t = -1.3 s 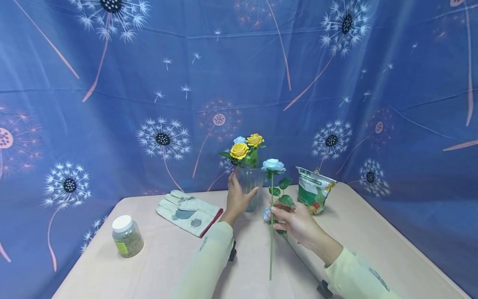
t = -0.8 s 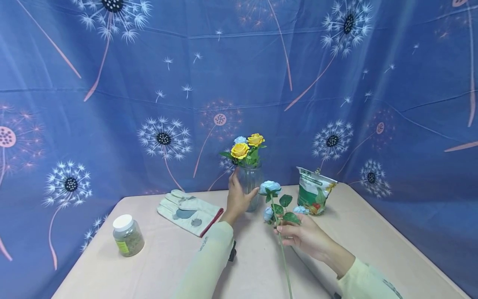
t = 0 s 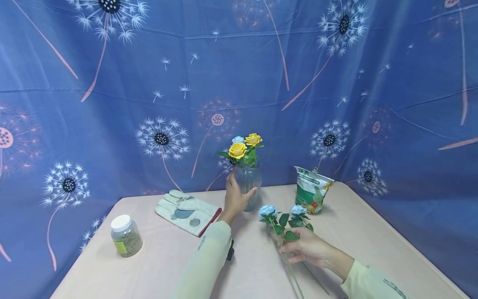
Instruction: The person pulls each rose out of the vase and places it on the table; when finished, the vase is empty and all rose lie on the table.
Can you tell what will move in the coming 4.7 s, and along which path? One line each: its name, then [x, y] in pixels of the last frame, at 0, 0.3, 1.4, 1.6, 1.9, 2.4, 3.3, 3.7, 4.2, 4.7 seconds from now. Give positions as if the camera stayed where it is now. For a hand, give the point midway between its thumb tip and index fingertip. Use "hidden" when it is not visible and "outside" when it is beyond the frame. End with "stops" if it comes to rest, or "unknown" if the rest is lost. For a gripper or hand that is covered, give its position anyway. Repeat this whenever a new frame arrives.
light blue rose: [278, 235] [275, 236] [266, 234] [267, 234] stops
right hand: [283, 245] [282, 250] [273, 242] [275, 241] [280, 240] [277, 247] [279, 246] [283, 246] [299, 246] [286, 222]

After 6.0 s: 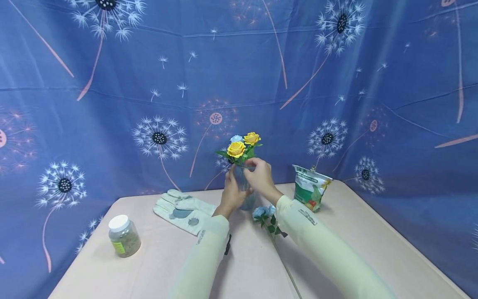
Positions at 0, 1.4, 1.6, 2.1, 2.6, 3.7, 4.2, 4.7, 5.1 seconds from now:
large yellow rose: [241, 165] [246, 155] [248, 144] [259, 121] [275, 119] [269, 184] [271, 186] [262, 198] [260, 207]
right hand: [249, 166] [250, 145] [250, 136] [258, 124] [273, 118] [269, 190] [270, 197] [268, 209] [264, 218]

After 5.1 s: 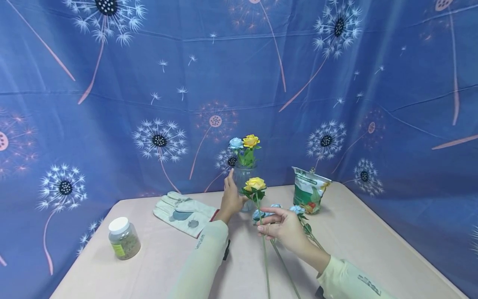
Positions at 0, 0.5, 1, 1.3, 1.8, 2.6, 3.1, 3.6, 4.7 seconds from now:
large yellow rose: [259, 208] [258, 216] [262, 222] [265, 229] [253, 240] stops
left hand: [245, 183] [241, 185] [245, 183] [247, 181] [246, 173] stops
right hand: [263, 220] [260, 225] [265, 232] [269, 240] [259, 251] [256, 253] [256, 246] [254, 247] [265, 221]

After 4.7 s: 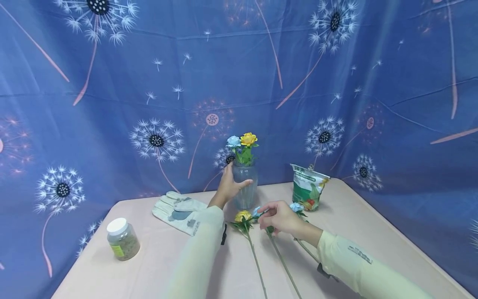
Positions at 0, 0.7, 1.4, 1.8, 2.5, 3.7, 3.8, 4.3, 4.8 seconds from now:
smaller yellow rose: [246, 157] [246, 157] [246, 157] [246, 157] [252, 150] [290, 133] [285, 136] [262, 159] [254, 167]
right hand: [263, 219] [262, 173] [260, 160] [255, 160] [259, 153] [291, 128] [287, 132] [267, 164] [257, 178]

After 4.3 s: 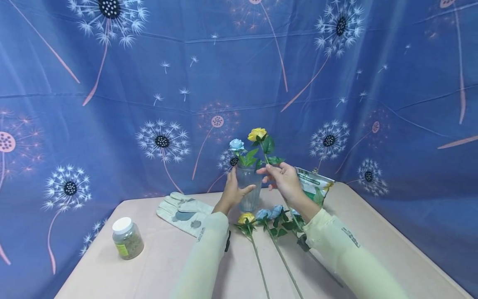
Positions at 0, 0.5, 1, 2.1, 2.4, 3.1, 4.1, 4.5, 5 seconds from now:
smaller yellow rose: [267, 160] [258, 169] [260, 171] [257, 198] [261, 208] [288, 211] [333, 224] [336, 226] [340, 230]
right hand: [272, 166] [262, 180] [258, 189] [261, 219] [265, 231] [298, 237] [354, 244] stops

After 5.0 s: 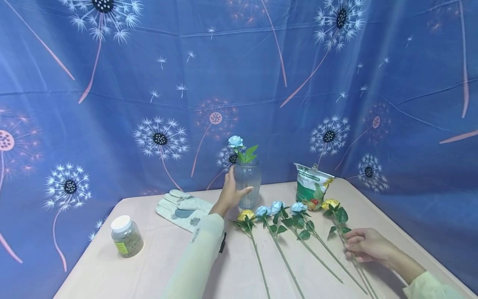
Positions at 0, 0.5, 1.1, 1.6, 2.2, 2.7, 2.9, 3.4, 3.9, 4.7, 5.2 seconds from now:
light blue rose: [240, 154] [240, 154] [240, 154] [240, 154] [240, 154] [240, 154] [240, 154] [239, 155] [244, 152] [240, 158] [247, 148]
right hand: [352, 243] [350, 248] [350, 241] [323, 224] [292, 206] [261, 182] [250, 173] [241, 158] [243, 158] [243, 158] [250, 147]

